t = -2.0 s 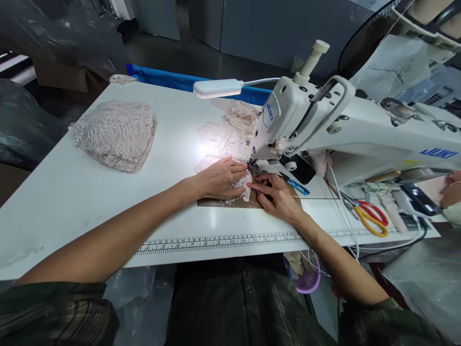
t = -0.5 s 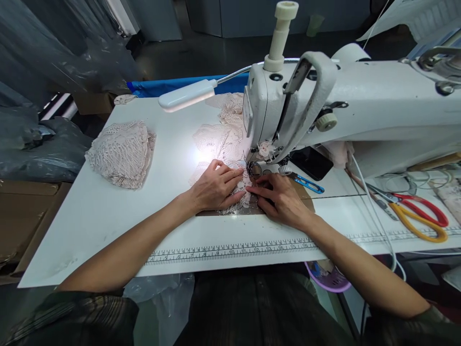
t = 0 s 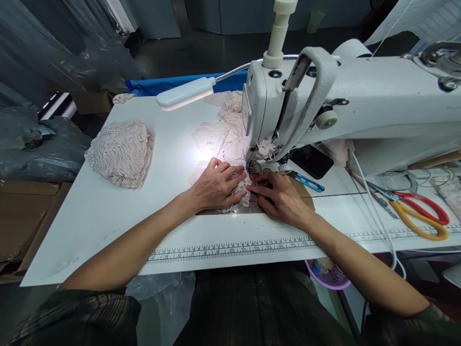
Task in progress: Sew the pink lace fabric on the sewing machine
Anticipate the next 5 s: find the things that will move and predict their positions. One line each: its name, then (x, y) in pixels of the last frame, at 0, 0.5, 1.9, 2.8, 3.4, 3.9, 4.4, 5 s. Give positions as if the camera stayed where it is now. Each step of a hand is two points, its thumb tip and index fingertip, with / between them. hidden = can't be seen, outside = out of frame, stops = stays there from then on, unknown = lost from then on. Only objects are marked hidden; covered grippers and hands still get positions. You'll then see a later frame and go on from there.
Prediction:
left hand: (244, 193)/(246, 178) (244, 193)/(247, 178) (242, 193)/(249, 181) (243, 194)/(249, 181) (244, 192)/(248, 180) (245, 189)/(247, 179) (247, 186)/(248, 177) (242, 205)/(250, 193)
right hand: (258, 197)/(245, 189) (258, 196)/(246, 189) (257, 196)/(247, 190) (257, 196)/(246, 188) (257, 196)/(246, 189) (256, 193)/(247, 184) (257, 187)/(248, 179) (270, 174)/(266, 173)

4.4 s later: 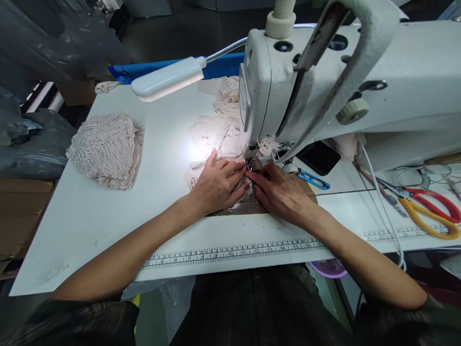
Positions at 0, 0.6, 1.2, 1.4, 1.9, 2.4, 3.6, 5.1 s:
pink lace fabric piece: (226, 183) (230, 180) (228, 174) (229, 173) (230, 171) (229, 175) (227, 176) (218, 173)
blue thread snips: (311, 179) (311, 179) (311, 179) (311, 179) (311, 179) (311, 179) (300, 174) (249, 174)
left hand: (246, 185)/(247, 175) (241, 206)/(250, 193) (243, 191)/(246, 187) (241, 192)/(245, 191) (243, 190)/(249, 190) (241, 195)/(246, 193) (237, 184)/(243, 193) (240, 179)/(236, 159)
right hand: (257, 186)/(248, 177) (272, 172)/(267, 171) (261, 197)/(248, 189) (262, 199)/(247, 192) (263, 199)/(248, 195) (263, 190)/(247, 181) (303, 179)/(300, 177) (244, 175)/(251, 178)

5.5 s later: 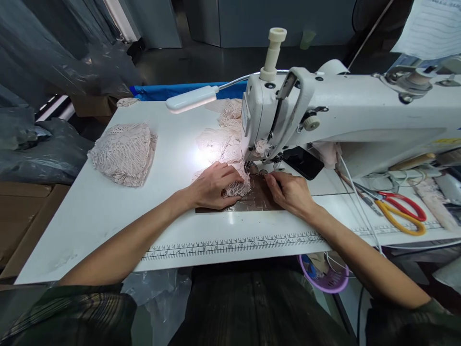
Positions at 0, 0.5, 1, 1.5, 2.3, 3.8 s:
blue thread snips: (265, 176) (290, 176) (290, 176) (290, 176) (290, 176) hidden
left hand: (240, 198)/(244, 185) (237, 191)/(243, 191) (238, 193)/(244, 192) (241, 194)/(246, 194) (243, 196)/(246, 184) (244, 194)/(244, 172)
right hand: (267, 178)/(266, 182) (261, 179)/(252, 177) (259, 185)/(246, 180) (260, 186)/(246, 181) (257, 184)/(245, 176) (266, 168)/(263, 167)

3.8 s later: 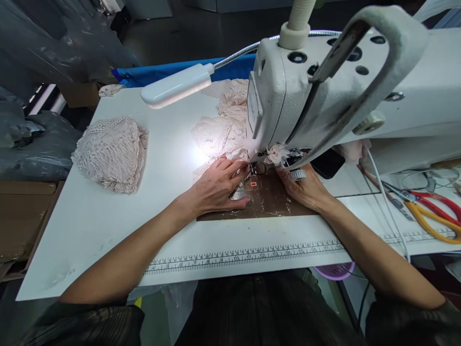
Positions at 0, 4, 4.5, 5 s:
pink lace fabric piece: (227, 178) (221, 186) (222, 187) (223, 191)
left hand: (251, 199)/(250, 172) (225, 171)/(224, 159) (221, 171)/(219, 172) (214, 178)/(209, 191)

